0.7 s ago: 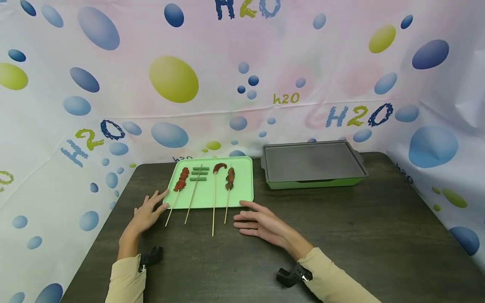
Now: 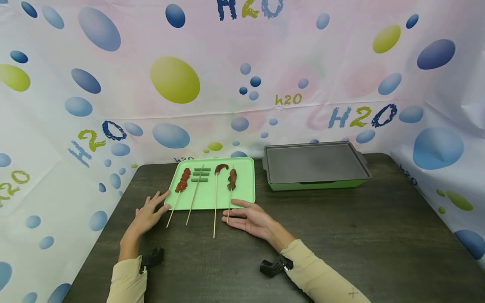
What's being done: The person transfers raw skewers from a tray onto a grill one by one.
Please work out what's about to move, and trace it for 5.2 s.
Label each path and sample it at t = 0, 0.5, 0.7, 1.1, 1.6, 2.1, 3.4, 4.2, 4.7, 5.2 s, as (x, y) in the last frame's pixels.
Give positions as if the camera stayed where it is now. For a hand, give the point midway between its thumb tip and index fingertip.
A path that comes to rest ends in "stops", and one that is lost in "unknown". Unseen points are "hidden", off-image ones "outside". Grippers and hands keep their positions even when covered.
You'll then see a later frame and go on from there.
brown meat skewer: (231, 189) (233, 188) (235, 187) (239, 182) (249, 176) (268, 167) (280, 169) stops
right hand: (231, 206) (234, 206) (236, 206) (242, 205) (254, 200) (273, 190) (287, 188) (238, 215) (220, 214) (214, 214)

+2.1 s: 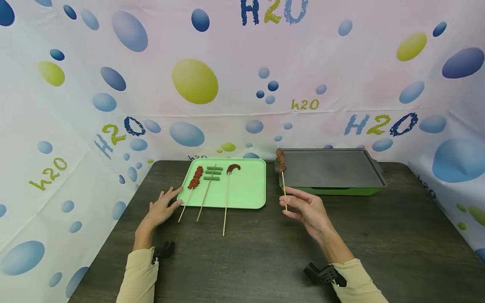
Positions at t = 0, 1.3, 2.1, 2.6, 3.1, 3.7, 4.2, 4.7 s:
brown meat skewer: (282, 170) (294, 172) stops
curved octopus tentacle skewer: (227, 197) (227, 197) (227, 197) (227, 197) (228, 196) (236, 191) (272, 187) (301, 184)
right hand: (285, 193) (299, 192) (250, 216) (231, 213) (226, 213) (237, 212) (273, 210) (306, 205)

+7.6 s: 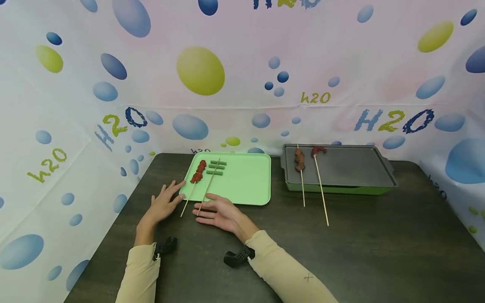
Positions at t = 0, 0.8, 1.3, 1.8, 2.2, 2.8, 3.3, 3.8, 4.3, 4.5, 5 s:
green vegetable skewer: (211, 178) (221, 175) (243, 176) (274, 173) (301, 165) (328, 162) (341, 167) (344, 172) stops
right hand: (205, 199) (217, 203) (242, 208) (276, 208) (304, 200) (333, 193) (345, 195) (351, 198) (359, 194) (360, 186) (318, 194)

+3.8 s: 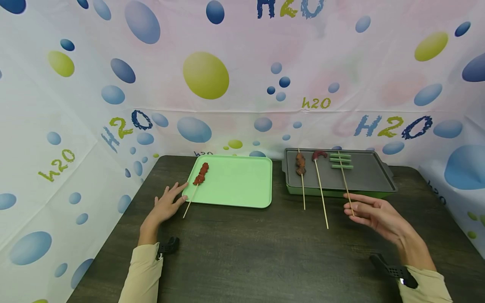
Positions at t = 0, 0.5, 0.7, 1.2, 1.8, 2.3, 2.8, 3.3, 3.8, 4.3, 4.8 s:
red meat skewer: (198, 183) (198, 183) (198, 183) (198, 183) (198, 183) (198, 183) (198, 183) (198, 183) (203, 182) (209, 189) (228, 185)
right hand: (351, 201) (359, 197) (360, 189) (318, 195) (256, 212) (226, 211) (205, 207) (196, 200) (196, 200) (207, 212) (229, 214)

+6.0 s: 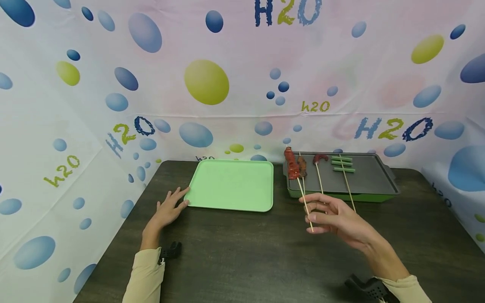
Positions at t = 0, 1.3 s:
red meat skewer: (295, 175) (365, 168)
right hand: (306, 208) (377, 196)

